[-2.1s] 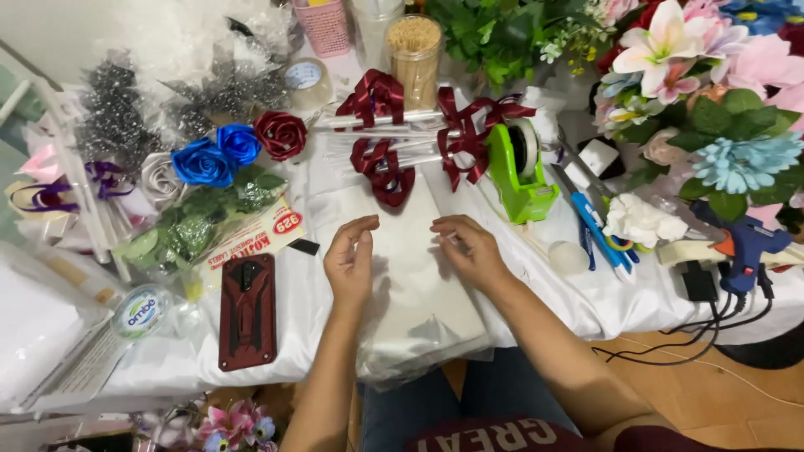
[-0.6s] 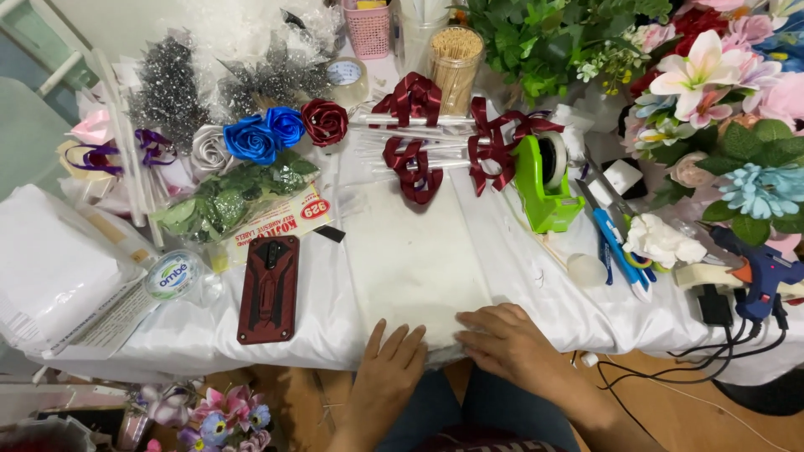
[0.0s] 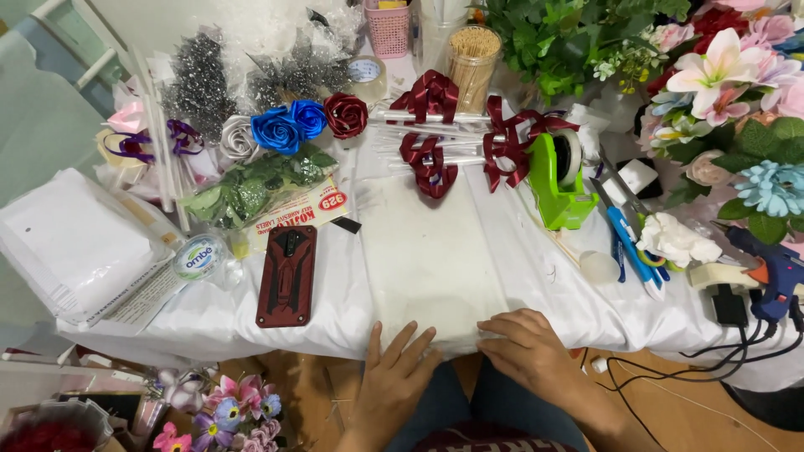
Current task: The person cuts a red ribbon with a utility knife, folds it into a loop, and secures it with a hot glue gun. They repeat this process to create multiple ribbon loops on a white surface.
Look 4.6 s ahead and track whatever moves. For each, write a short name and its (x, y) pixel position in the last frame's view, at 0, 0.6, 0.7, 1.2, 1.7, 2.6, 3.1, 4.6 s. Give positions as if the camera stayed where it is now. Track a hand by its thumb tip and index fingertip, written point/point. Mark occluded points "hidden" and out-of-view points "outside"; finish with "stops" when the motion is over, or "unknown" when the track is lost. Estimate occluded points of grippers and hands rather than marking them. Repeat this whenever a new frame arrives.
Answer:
clear plastic bag: (431, 270) (446, 300) (450, 305) (461, 331) (495, 354) (465, 320) (461, 301) (447, 295)
dark red satin ribbon: (502, 161) (502, 161) (502, 161) (502, 161) (502, 161) (502, 161) (502, 161) (499, 223)
left hand: (431, 360)/(439, 354) (435, 392)/(455, 375) (427, 395)/(443, 382) (436, 402)/(439, 400) (438, 368)/(433, 359) (420, 295)/(378, 245) (458, 335)/(446, 280) (488, 213)/(520, 202)
right hand: (484, 354)/(480, 343) (535, 361)/(525, 353) (543, 359)/(532, 353) (548, 361)/(542, 356) (614, 310)/(614, 299) (508, 244)/(511, 223) (485, 248)/(503, 201) (516, 219)/(530, 150)

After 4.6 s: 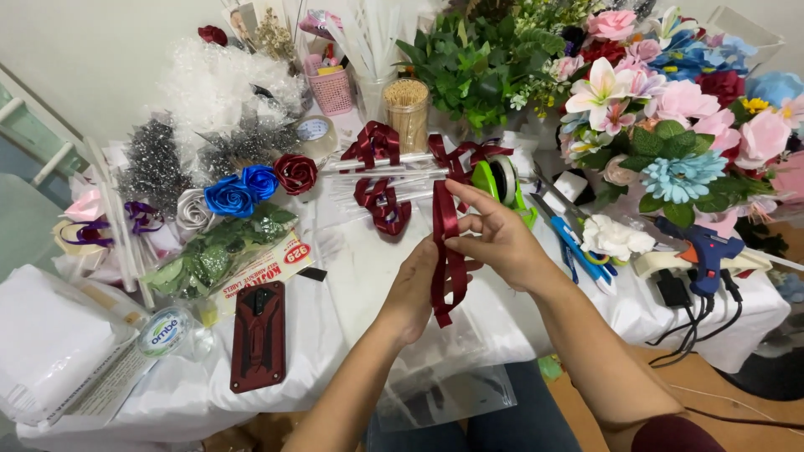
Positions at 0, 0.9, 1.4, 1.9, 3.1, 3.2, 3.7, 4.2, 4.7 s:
dark red satin ribbon: (446, 251) (456, 259) (469, 281) (482, 329) (468, 332) (468, 332) (432, 305) (417, 280) (421, 284)
blue utility knife: (572, 245) (572, 245) (572, 245) (572, 245) (558, 228) (559, 229) (577, 241) (499, 325) (497, 330)
left hand: (428, 244)/(456, 230) (453, 291)/(471, 262) (441, 319)/(473, 289) (507, 335)/(499, 283) (462, 333)/(475, 337) (462, 333)/(475, 337) (425, 306)/(446, 318) (406, 287)/(422, 296) (408, 290)/(428, 298)
right hand: (453, 246)/(453, 184) (464, 238)/(472, 196) (490, 261)/(482, 236) (500, 319)/(485, 313) (567, 249)/(570, 228) (565, 247)/(571, 230) (589, 250)/(571, 234) (515, 340)/(489, 317) (515, 347)/(489, 322)

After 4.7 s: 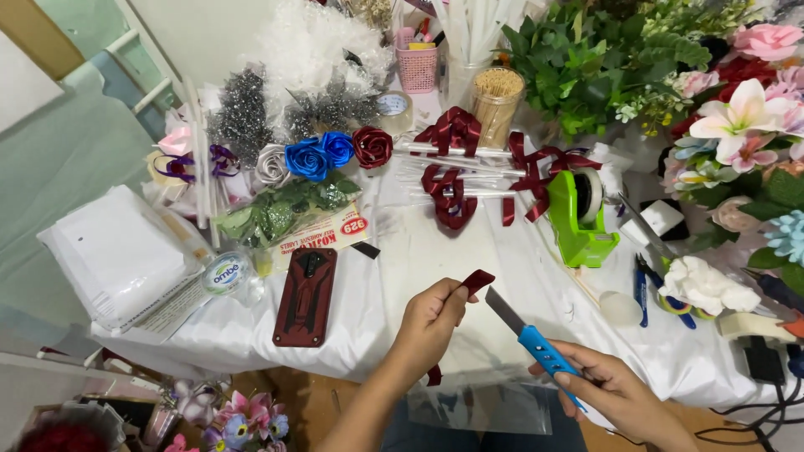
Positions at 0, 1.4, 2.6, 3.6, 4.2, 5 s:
dark red satin ribbon: (472, 285) (476, 296) (489, 312) (510, 327) (509, 315) (499, 269)
blue utility knife: (544, 353) (547, 357) (546, 360) (547, 349) (541, 342) (534, 287)
left hand: (461, 290)/(479, 303) (468, 301)/(478, 321) (480, 321)/(489, 334) (504, 338)/(513, 346) (501, 320)/(511, 324) (497, 274)/(505, 276)
right hand: (560, 375)/(535, 341) (561, 378)/(537, 341) (553, 383)/(528, 348) (550, 369)/(530, 354) (539, 358)/(524, 350) (530, 301)/(515, 295)

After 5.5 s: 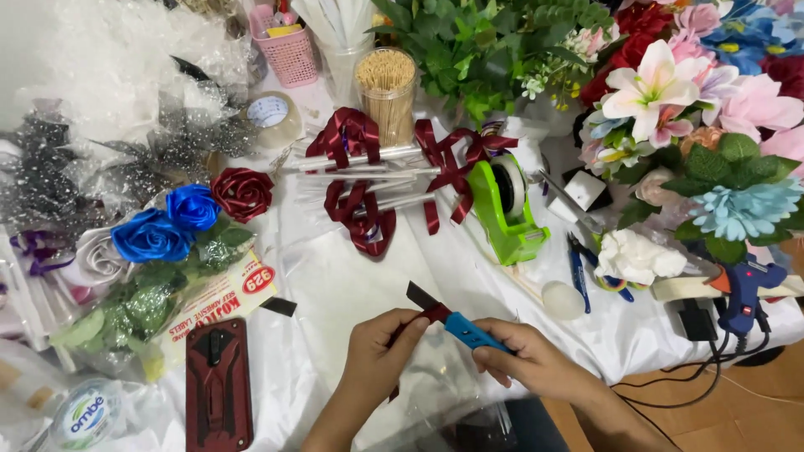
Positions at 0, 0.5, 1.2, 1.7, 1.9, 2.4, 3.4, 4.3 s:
dark red satin ribbon: (430, 315) (439, 348) (446, 363) (448, 365) (395, 349) (402, 321) (430, 358) (432, 345)
blue utility knife: (471, 334) (486, 372) (507, 388) (509, 392) (579, 330) (576, 269) (568, 294) (568, 294)
left hand: (423, 321)/(432, 326) (430, 352)/(439, 359) (438, 368)/(449, 374) (437, 371)/(448, 375) (386, 355)/(368, 389) (401, 330)/(423, 320) (424, 346)/(430, 329) (432, 349)/(436, 345)
right hand: (474, 351)/(471, 362) (492, 390)/(481, 390) (513, 403)/(503, 408) (517, 408)/(492, 397) (579, 351)/(561, 352) (578, 289)/(587, 251) (467, 354)/(445, 326) (448, 377)/(440, 326)

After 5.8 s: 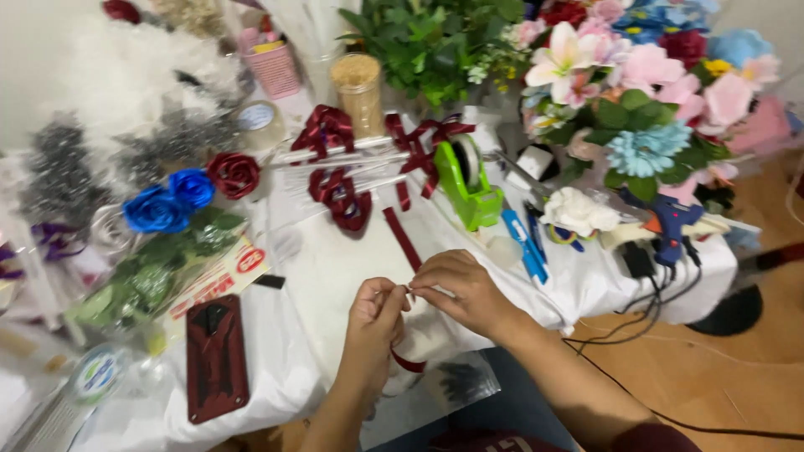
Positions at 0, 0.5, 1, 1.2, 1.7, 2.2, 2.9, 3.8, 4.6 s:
dark red satin ribbon: (402, 339) (444, 292) (467, 302) (461, 307) (478, 287) (491, 267) (509, 251) (497, 268) (491, 274)
left hand: (400, 287)/(396, 292) (469, 301)/(447, 306) (483, 309)/(458, 307) (471, 315)/(460, 302) (461, 304)/(466, 296) (487, 274)/(491, 295) (503, 248)/(496, 220) (492, 281)/(482, 253) (501, 295)/(510, 299)
right hand: (414, 292)/(411, 287) (488, 284)/(484, 278) (478, 299)/(465, 286) (488, 296)/(474, 292) (512, 274)/(500, 269) (520, 261)/(516, 254) (517, 244)/(514, 234) (503, 252)/(498, 243) (510, 274)/(500, 259)

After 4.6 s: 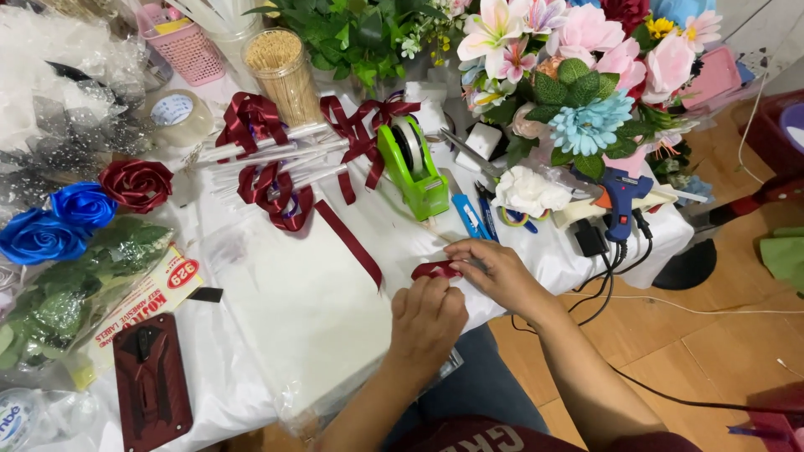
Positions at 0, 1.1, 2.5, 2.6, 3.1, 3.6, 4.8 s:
dark blue hot glue gun: (622, 197) (622, 197) (612, 230) (590, 242) (515, 254) (514, 255) (518, 260)
left hand: (446, 291)/(454, 296) (451, 304)/(444, 278) stops
right hand: (457, 266)/(446, 251) (438, 262)/(435, 260) (615, 258)/(615, 261) (598, 271)/(589, 266) (525, 279)/(531, 281) (524, 281)/(526, 281) (533, 291)/(532, 279)

